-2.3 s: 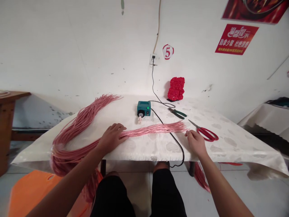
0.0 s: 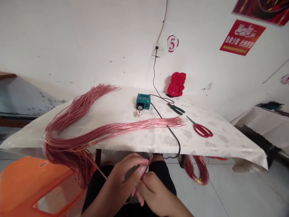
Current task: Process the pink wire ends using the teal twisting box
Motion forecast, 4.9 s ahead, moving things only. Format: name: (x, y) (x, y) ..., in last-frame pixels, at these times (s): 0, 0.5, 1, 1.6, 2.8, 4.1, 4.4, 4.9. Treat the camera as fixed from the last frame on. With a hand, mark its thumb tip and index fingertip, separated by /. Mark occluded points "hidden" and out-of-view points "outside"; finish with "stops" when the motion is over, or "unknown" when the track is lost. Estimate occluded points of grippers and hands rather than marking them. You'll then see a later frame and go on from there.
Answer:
single pink wire: (100, 171) (105, 167) (113, 168) (114, 169) (115, 172) (117, 171) stops
left hand: (143, 165)/(149, 166) (141, 170)/(144, 170) (142, 179)/(146, 182) (140, 184)/(143, 187) (142, 191)/(145, 200) (137, 195)/(137, 207) (136, 195)/(136, 206) (134, 196)/(135, 207)
right hand: (134, 178)/(138, 201) (139, 191)/(139, 188) (147, 178)/(144, 177) (146, 181)/(146, 182) (151, 191)/(158, 196) (144, 198)/(147, 206) (144, 196)/(147, 203) (143, 197)/(145, 206)

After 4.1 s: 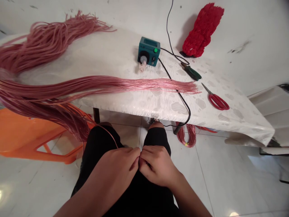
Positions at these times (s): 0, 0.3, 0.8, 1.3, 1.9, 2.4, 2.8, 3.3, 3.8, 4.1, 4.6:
left hand: (133, 157)/(133, 166) (132, 156)/(131, 166) (129, 158)/(130, 167) (130, 160)/(127, 168) (133, 158)/(130, 165) (131, 157)/(129, 167) (131, 157)/(127, 167) (127, 163)/(122, 166) (128, 158)/(122, 164) (128, 161)/(121, 163) (127, 149)/(127, 153)
right hand: (141, 160)/(143, 166) (141, 159)/(143, 165) (139, 159)/(141, 166) (140, 159)/(143, 167) (141, 160)/(144, 169) (137, 158)/(141, 165) (138, 159)/(138, 162) (137, 161)/(138, 168) (137, 157)/(139, 163) (134, 160)/(139, 169) (138, 153)/(138, 161)

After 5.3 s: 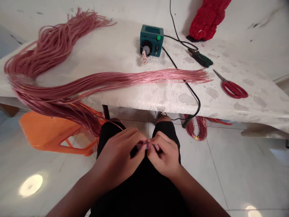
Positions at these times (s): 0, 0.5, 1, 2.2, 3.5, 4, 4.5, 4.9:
single pink wire: (115, 124) (114, 129) (113, 128) (113, 129) (112, 131) (114, 130) stops
left hand: (142, 144)/(144, 147) (145, 150)/(143, 160) (140, 153)/(137, 164) (146, 155)/(142, 168) (144, 150)/(145, 158) (145, 151)/(147, 152) (146, 152)/(147, 154) (145, 153)/(147, 156)
right hand: (149, 144)/(149, 150) (151, 146)/(152, 152) (162, 140)/(164, 147) (154, 144)/(159, 156) (148, 150)/(147, 149) (150, 147)/(150, 148) (153, 148)/(154, 152) (156, 150)/(157, 153)

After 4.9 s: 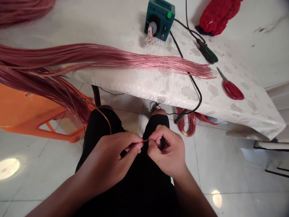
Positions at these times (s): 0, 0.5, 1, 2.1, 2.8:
single pink wire: (107, 119) (108, 118) (118, 118) stops
left hand: (139, 145)/(141, 147) (140, 144)/(143, 152) (145, 146)/(149, 155) (144, 146)/(148, 154) (145, 146)/(151, 149)

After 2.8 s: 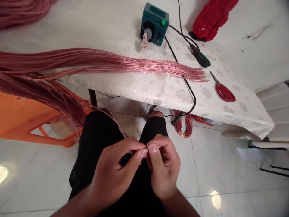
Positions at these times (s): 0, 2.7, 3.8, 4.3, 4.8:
single pink wire: (115, 121) (95, 118) (105, 121) (104, 122) (107, 123)
left hand: (142, 149)/(147, 152) (138, 169)/(132, 178) (138, 158)/(139, 173) (137, 151)/(134, 165) (140, 149)/(141, 154)
right hand: (152, 145)/(149, 148) (143, 159)/(144, 180) (150, 148)/(149, 166) (143, 151)/(146, 158) (148, 149)/(147, 150)

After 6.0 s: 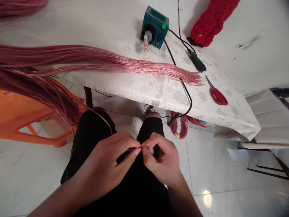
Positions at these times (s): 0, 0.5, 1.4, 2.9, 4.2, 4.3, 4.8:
single pink wire: (106, 122) (106, 114) (107, 114) (105, 115) (110, 113) (110, 113) (107, 118)
left hand: (136, 147)/(139, 152) (130, 143)/(129, 155) (132, 141)/(128, 153) (132, 145)/(127, 148) (139, 140)/(149, 130) (139, 140)/(149, 131) (138, 136)/(142, 143)
right hand: (145, 148)/(144, 151) (140, 145)/(141, 152) (139, 143)/(143, 153) (140, 145)/(141, 155) (149, 134)/(145, 143) (150, 134)/(144, 143) (141, 138)/(138, 127)

